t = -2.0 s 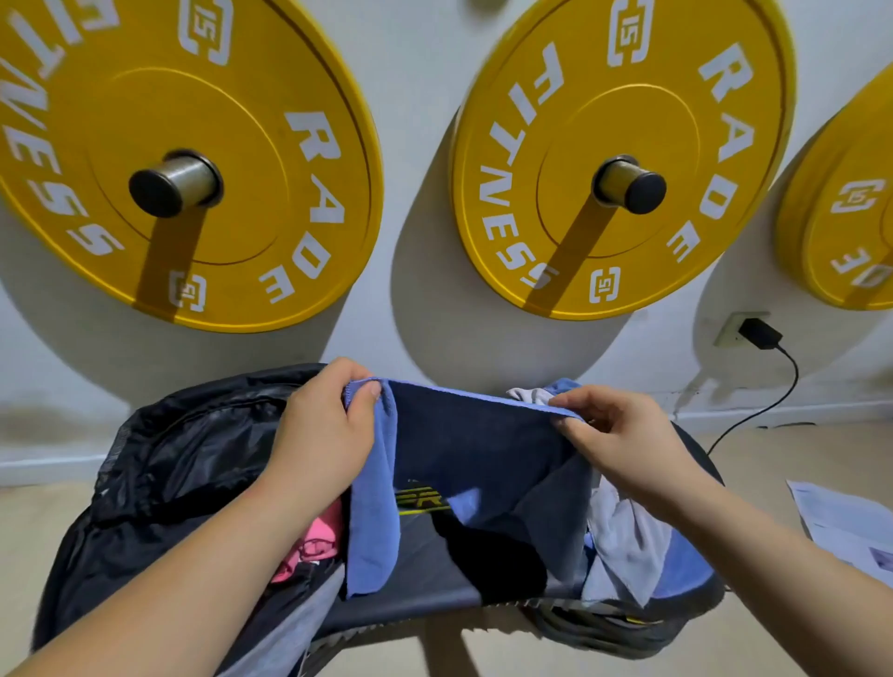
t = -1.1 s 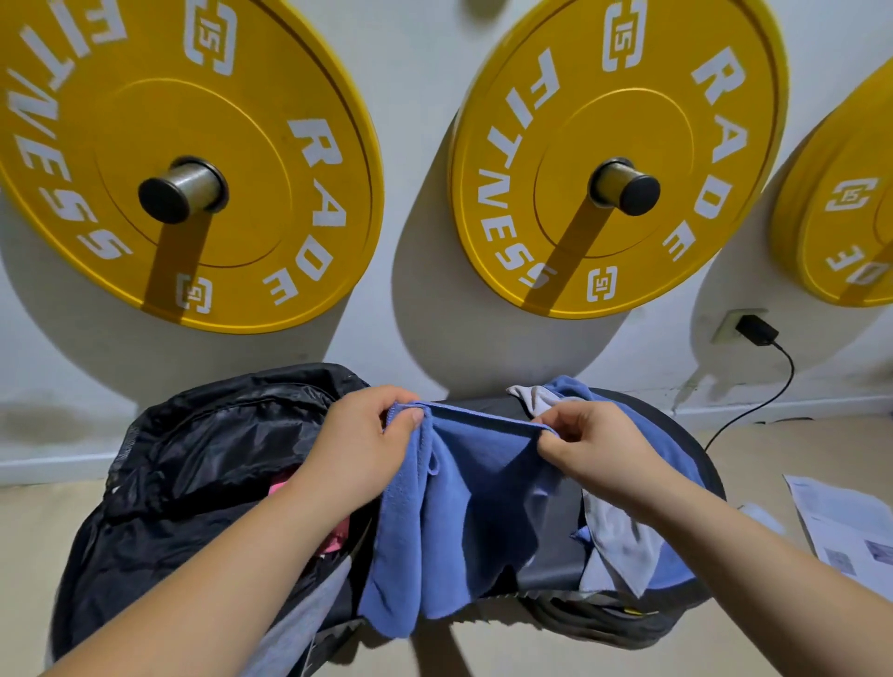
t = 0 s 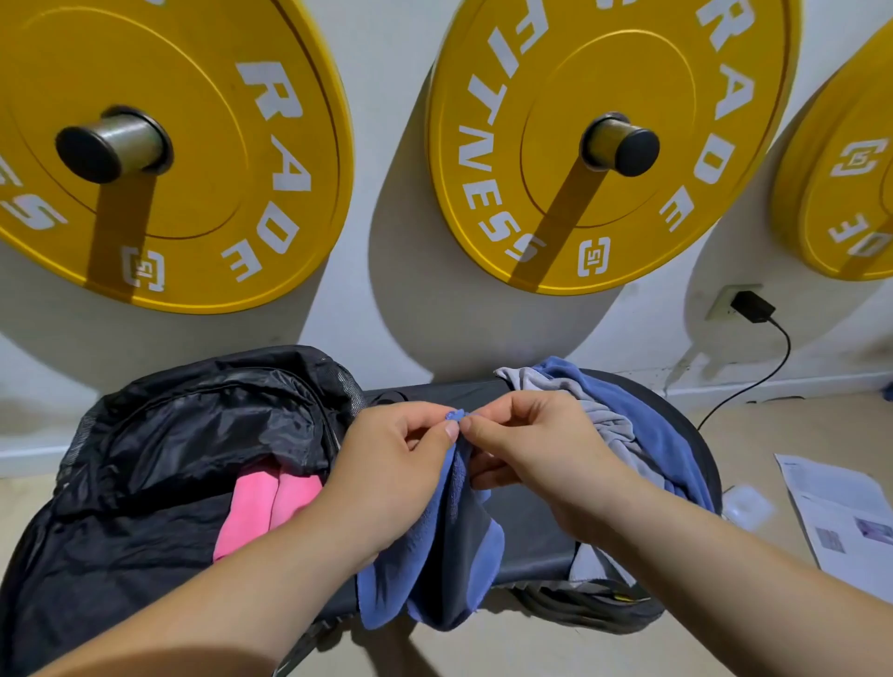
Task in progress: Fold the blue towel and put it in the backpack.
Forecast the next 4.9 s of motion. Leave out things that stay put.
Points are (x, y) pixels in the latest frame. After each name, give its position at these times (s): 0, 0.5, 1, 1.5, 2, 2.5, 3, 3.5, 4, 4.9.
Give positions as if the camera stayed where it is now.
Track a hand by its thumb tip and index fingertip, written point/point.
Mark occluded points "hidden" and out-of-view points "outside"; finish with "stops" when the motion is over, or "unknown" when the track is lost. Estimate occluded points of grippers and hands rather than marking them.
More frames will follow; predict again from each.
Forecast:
blue towel: (440, 537) (442, 551) (433, 518) (429, 488) (427, 489) (418, 476) (463, 455) (459, 507) (463, 376) (471, 526)
left hand: (449, 420)/(469, 418) (465, 449)/(476, 440) (432, 393)/(452, 401) (346, 354)/(362, 357) (312, 378)/(326, 382) (291, 344)/(307, 347) (312, 341)/(325, 343) (334, 379)/(341, 386) (334, 378)/(344, 380) (352, 490)/(351, 501)
right hand: (463, 422)/(466, 438) (487, 460)/(458, 459) (447, 444)/(459, 435) (556, 461)/(561, 473) (597, 466)/(550, 468) (605, 465)/(580, 478) (622, 375)/(646, 369) (609, 396)/(595, 380) (606, 378)/(591, 363) (579, 496)/(593, 507)

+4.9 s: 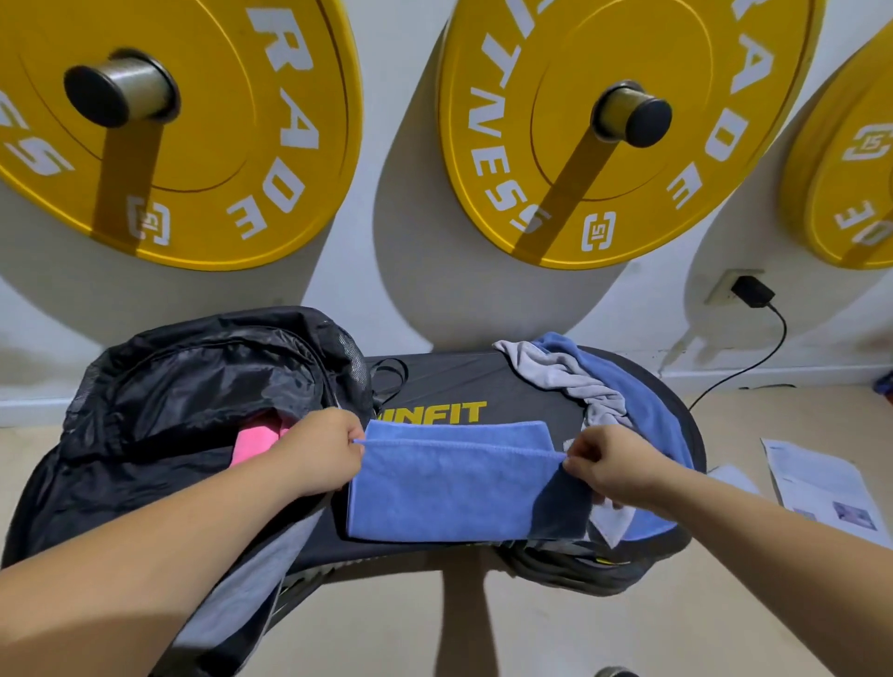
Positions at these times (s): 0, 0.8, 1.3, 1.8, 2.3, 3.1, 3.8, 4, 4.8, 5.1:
blue towel: (463, 483) (459, 475) (462, 469) (472, 411) (477, 425) (468, 414) (466, 432) (466, 433) (459, 434) (459, 434)
left hand: (351, 445)/(349, 455) (390, 436)/(399, 423) (398, 433)/(397, 421) (445, 318)/(450, 286) (466, 512)/(456, 489) (424, 469)/(440, 465) (433, 509)/(434, 508) (428, 502)/(435, 501) (430, 518)/(431, 515) (422, 511)/(428, 505)
right hand: (568, 460)/(581, 471) (516, 423)/(520, 417) (518, 441)/(528, 434) (511, 446)/(522, 450) (512, 473)/(527, 487) (485, 473)/(481, 471) (509, 531)/(506, 514) (494, 524)/(504, 500) (498, 494)/(484, 488) (509, 509)/(497, 486)

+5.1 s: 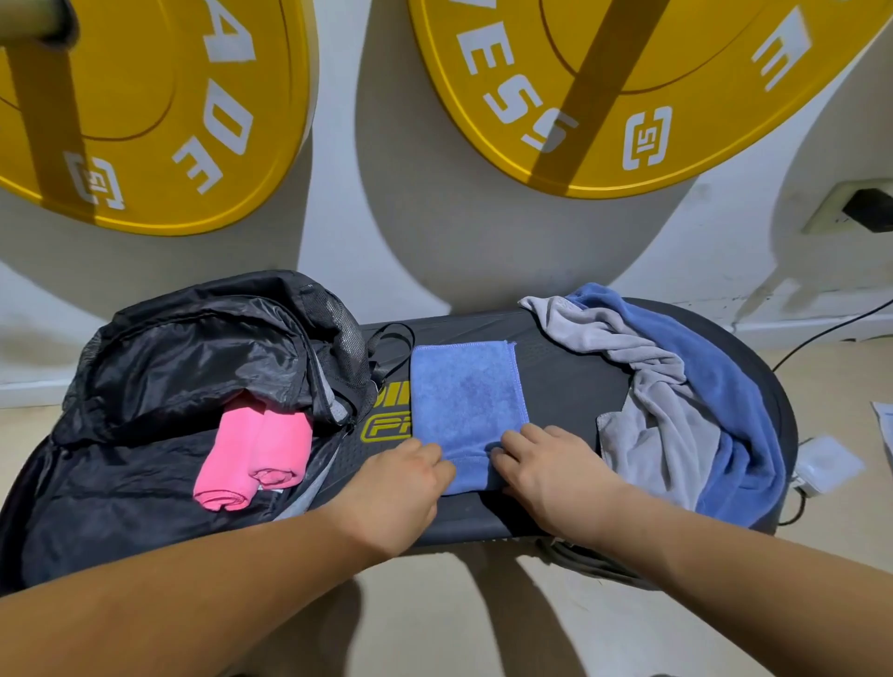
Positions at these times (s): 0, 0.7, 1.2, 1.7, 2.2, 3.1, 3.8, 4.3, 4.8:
blue towel: (467, 412) (466, 421) (469, 438) (465, 436) (461, 444) (457, 439) (462, 455) (234, 429) (153, 494)
left hand: (422, 503)/(428, 498) (415, 474)/(417, 475) (423, 465)/(426, 461) (443, 508)/(432, 489) (416, 470)/(428, 454) (434, 446)/(433, 431) (460, 479)/(461, 428) (187, 449)/(200, 449) (109, 527)/(79, 563)
right hand: (530, 500)/(516, 473) (492, 455)/(513, 455) (504, 447)/(510, 448) (481, 477)/(498, 456) (499, 460)/(498, 449) (486, 439)/(491, 419) (491, 460)/(491, 433) (291, 381)/(305, 362) (222, 412)/(233, 375)

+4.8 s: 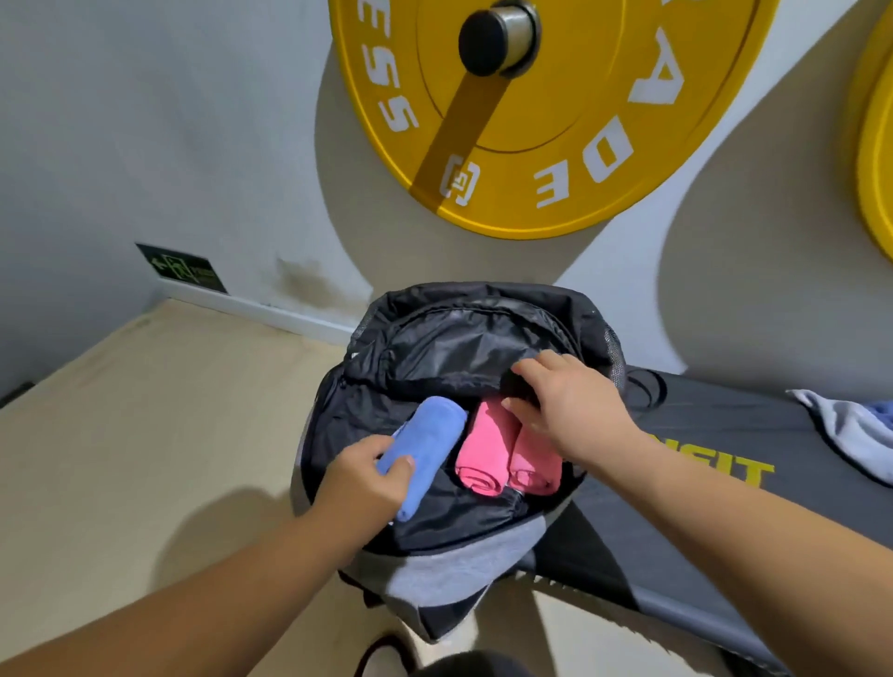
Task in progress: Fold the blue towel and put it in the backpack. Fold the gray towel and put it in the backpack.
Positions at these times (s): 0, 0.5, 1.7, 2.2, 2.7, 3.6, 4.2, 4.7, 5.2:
blue towel: (423, 449) (450, 433) (442, 429) stops
gray towel: (854, 431) (854, 431) (854, 431) outside outside outside (876, 634) (890, 671) outside
left hand: (400, 466)/(376, 486) (437, 426)/(424, 448) (837, 542)/(838, 523) (859, 571)/(868, 561) outside outside (801, 502)/(705, 483) (749, 456)/(655, 441) (887, 551)/outside
right hand: (507, 404)/(518, 373) (498, 377)/(514, 375) outside outside outside outside outside outside outside

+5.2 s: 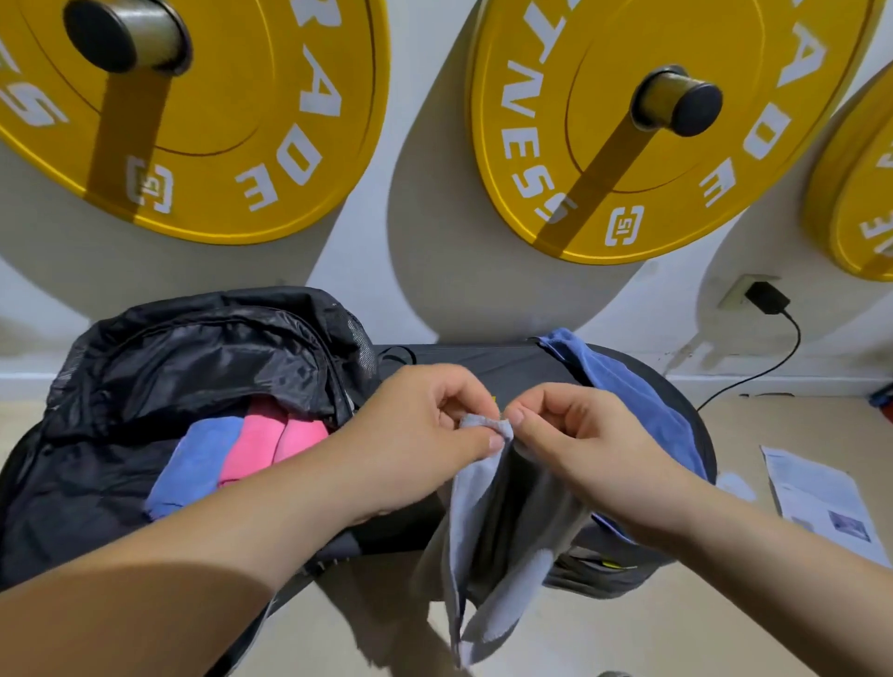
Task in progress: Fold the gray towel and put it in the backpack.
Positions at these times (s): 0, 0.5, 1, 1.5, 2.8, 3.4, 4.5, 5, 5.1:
gray towel: (495, 537) (459, 458) (475, 488) (464, 533) (463, 531) (470, 525) (467, 486) (442, 477) (431, 478)
left hand: (491, 438)/(498, 420) (411, 340)/(416, 348) (468, 396)/(460, 409) (493, 412)/(501, 418) (491, 435)/(493, 437) (489, 420)/(499, 413) (403, 324)/(425, 315) (405, 332)/(428, 321) (410, 333)/(431, 322)
right hand: (505, 409)/(506, 437) (527, 434)/(540, 465) (532, 410)/(520, 427) (510, 412)/(508, 423) (509, 439)/(480, 429) (504, 445)/(534, 451) (518, 472)/(524, 476) (532, 431)/(530, 419) (520, 442)/(510, 434)

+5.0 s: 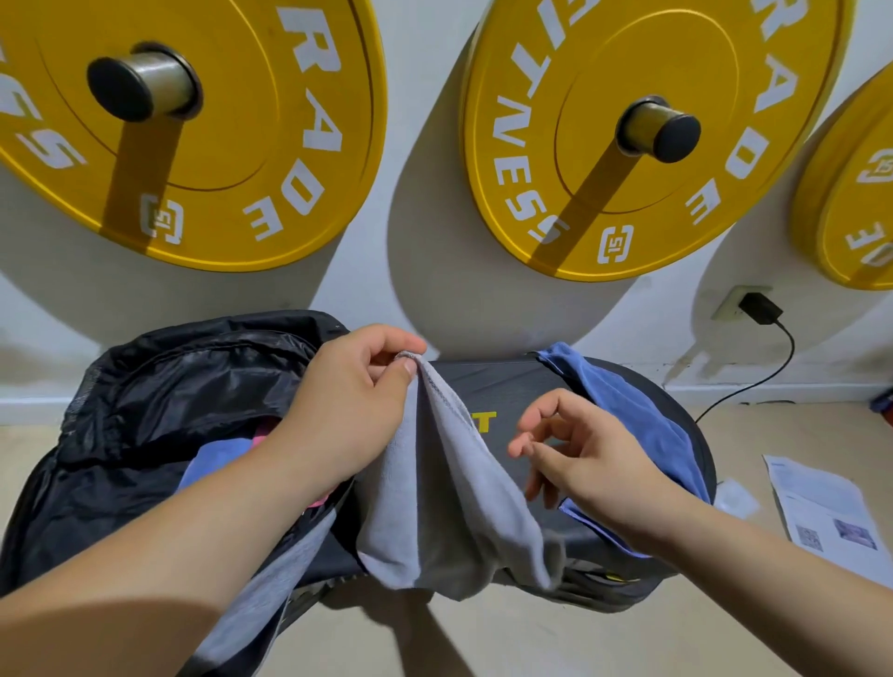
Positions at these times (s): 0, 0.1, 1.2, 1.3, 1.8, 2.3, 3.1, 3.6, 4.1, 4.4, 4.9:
gray towel: (444, 496) (433, 497) (430, 502) (427, 507) (427, 488) (503, 463) (509, 342) (505, 454) (493, 517) (486, 500) (477, 493)
left hand: (405, 357)/(427, 346) (410, 357)/(430, 347) (431, 370)/(450, 361) (436, 376)/(455, 366) (377, 352)/(395, 342) (386, 371)/(416, 367) (365, 272)/(380, 260) (383, 461)/(392, 470) (366, 520)/(379, 533) (360, 457)/(376, 464) (397, 450)/(408, 442)
right hand: (529, 449)/(527, 437) (518, 459)/(509, 451) (486, 489)/(473, 490) (483, 530)/(459, 518) (531, 489)/(551, 500) (631, 403)/(637, 408) (663, 286)/(655, 288) (613, 479)/(622, 492) (617, 528)/(634, 549) (585, 451)/(599, 464) (563, 446)/(560, 440)

